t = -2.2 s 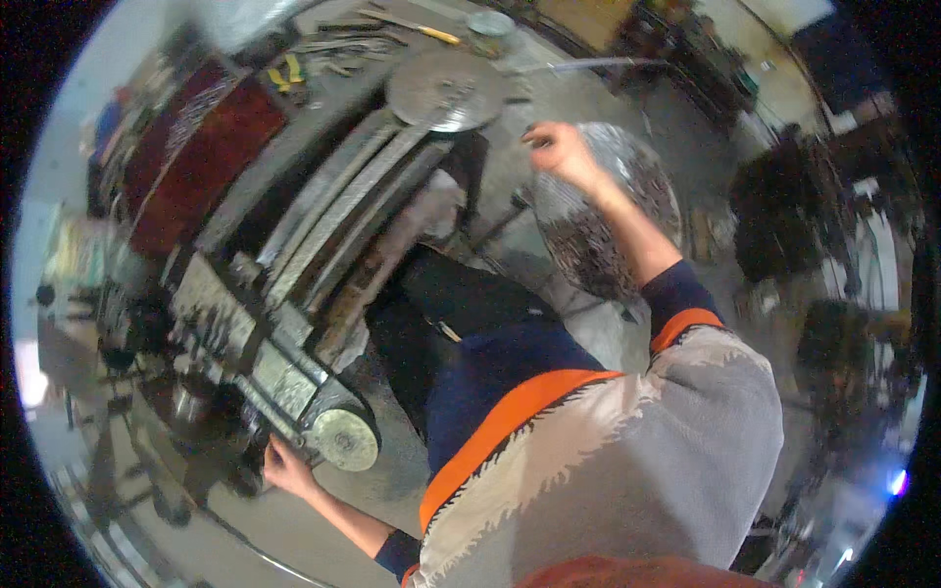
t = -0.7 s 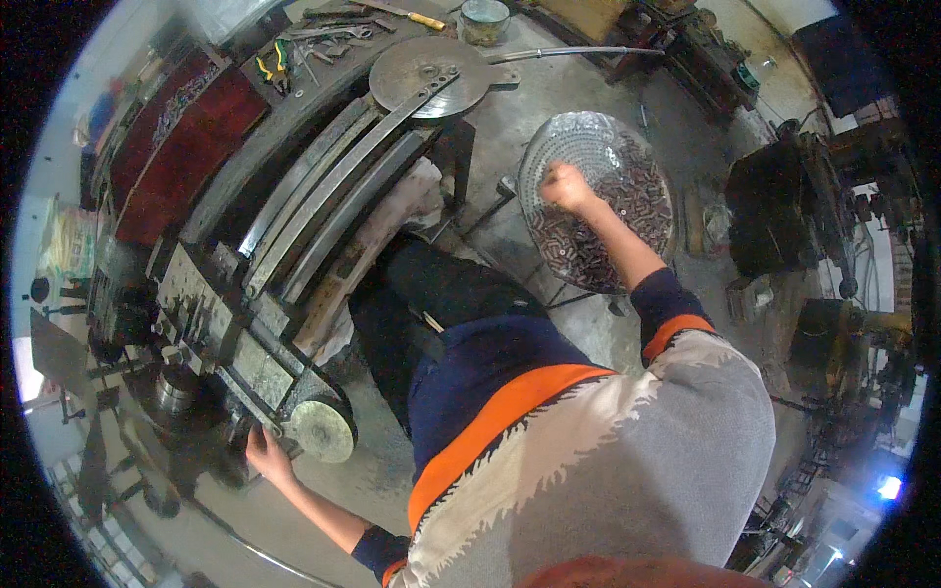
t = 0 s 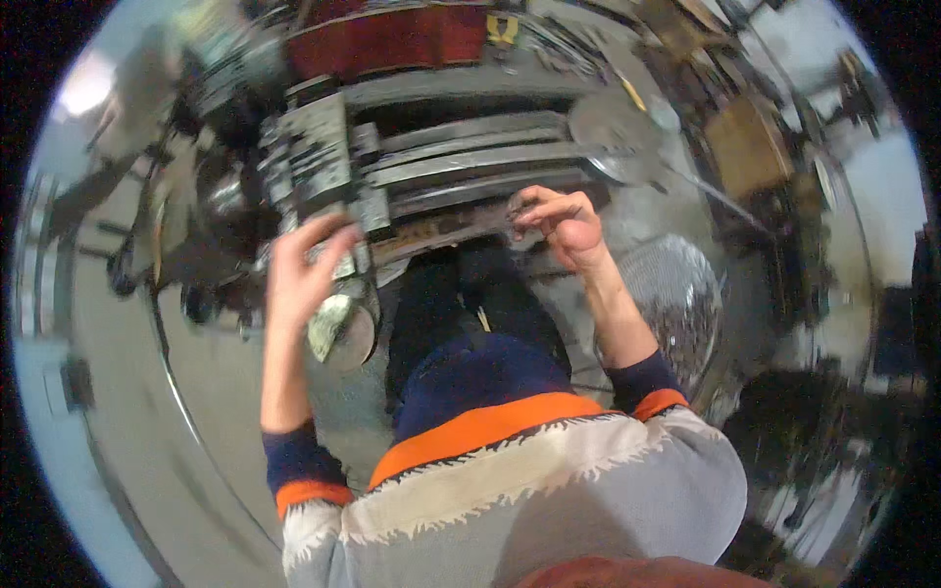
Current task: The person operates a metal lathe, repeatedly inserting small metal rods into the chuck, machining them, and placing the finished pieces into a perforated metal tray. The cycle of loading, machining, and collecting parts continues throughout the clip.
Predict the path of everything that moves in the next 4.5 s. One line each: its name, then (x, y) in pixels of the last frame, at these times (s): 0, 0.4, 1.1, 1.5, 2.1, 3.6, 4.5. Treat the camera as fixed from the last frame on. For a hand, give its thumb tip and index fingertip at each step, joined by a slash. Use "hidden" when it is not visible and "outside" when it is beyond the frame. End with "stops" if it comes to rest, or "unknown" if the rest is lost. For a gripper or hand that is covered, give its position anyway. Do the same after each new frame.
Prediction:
small metal rod: (516, 215) (389, 222) (262, 195) (266, 185) (273, 180) (254, 194) (254, 194)
long chuck clamping lever: (166, 375) (166, 375) (166, 375) (166, 375) (158, 431) (152, 415) (152, 415)
carriage feed lever with steel disc: (706, 191) (706, 191) (706, 191) hidden hidden (684, 171) (672, 212)
lathe switch handle: (244, 332) (247, 348) (247, 348) (247, 348) (247, 348) (223, 361) hidden
left hand: (337, 244)/(335, 233) (386, 228)/(396, 242) (202, 334)/(184, 316) (218, 470)/(194, 457) (176, 471)/(172, 467) (208, 358)/(214, 360) (216, 319)/(216, 320)
right hand: (559, 234)/(528, 223) (427, 257)/(402, 238) (283, 200)/(270, 194) (281, 189)/(274, 188) (280, 186)/(276, 177) (696, 186)/(701, 177) (680, 238)/(688, 235)

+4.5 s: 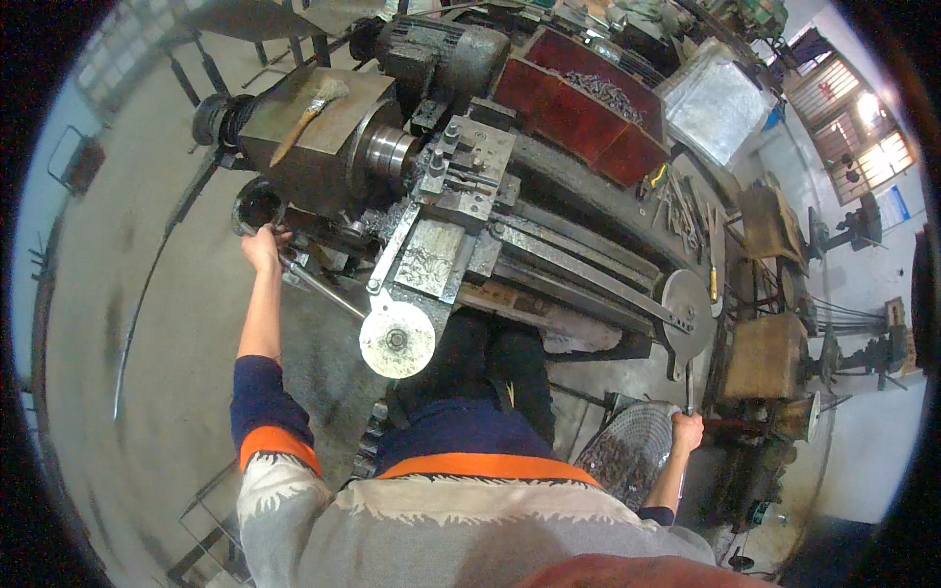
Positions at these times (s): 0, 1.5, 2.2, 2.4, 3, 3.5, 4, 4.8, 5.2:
small metal rod: (416, 159) (416, 159) (416, 159) (416, 159) (416, 159) (416, 159) (414, 152) (388, 175) (404, 197)
long chuck clamping lever: (154, 265) (154, 265) (154, 265) (154, 265) (154, 265) (154, 265) (146, 264) (157, 293) (157, 293)
cross-slide lever with brass disc: (316, 285) (292, 340) (297, 347) stops
carriage feed lever with steel disc: (690, 394) (688, 387) (711, 373) (720, 369) (719, 395) stops
lathe switch handle: hidden (270, 258) (270, 258) (270, 258) (277, 252) (279, 251) (250, 273) stops
left hand: (268, 222)/(266, 223) (212, 330)/(204, 324) (208, 344)/(208, 344) (207, 343)/(207, 344) (285, 259)/(274, 261) (280, 268)/(274, 259) (140, 292)/(130, 290) (368, 169)/(391, 185) (402, 197)/(400, 218)
right hand: (680, 417)/(687, 417) (681, 421)/(686, 428) (709, 395)/(716, 399) (716, 384)/(723, 388) (654, 416)/(665, 408) (688, 347)/(693, 331) (431, 164)/(424, 153) (412, 220)/(388, 192) (417, 243)/(406, 220)

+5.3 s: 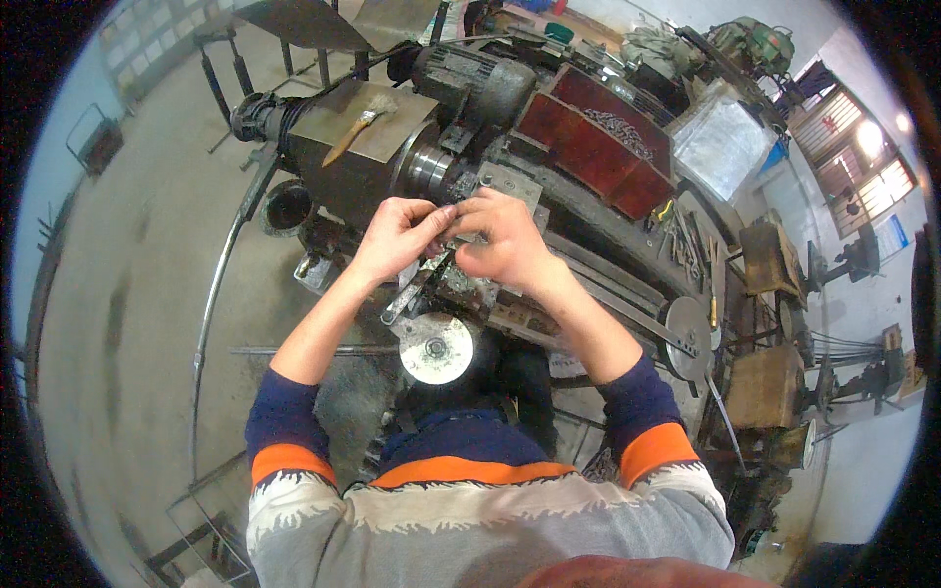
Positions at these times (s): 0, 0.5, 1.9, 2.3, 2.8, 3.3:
small metal rod: (451, 215) (454, 176) stops
cross-slide lever with brass disc: (347, 350) (347, 350) (347, 350) (347, 350) (327, 343) (331, 333)
carriage feed lever with steel disc: (723, 412) (723, 412) (723, 412) (723, 412) (709, 398) (692, 415)
left hand: (452, 213)/(446, 230) (210, 296)/(199, 283) (303, 274)/(298, 267) (273, 285)/(269, 274) (238, 322)/(240, 324) (234, 309)/(234, 305)
right hand: (465, 253)/(457, 232) (460, 187)/(461, 183) (569, 203)/(560, 184) (698, 341)/(701, 327) (705, 424)/(712, 423) (683, 444)/(687, 446)

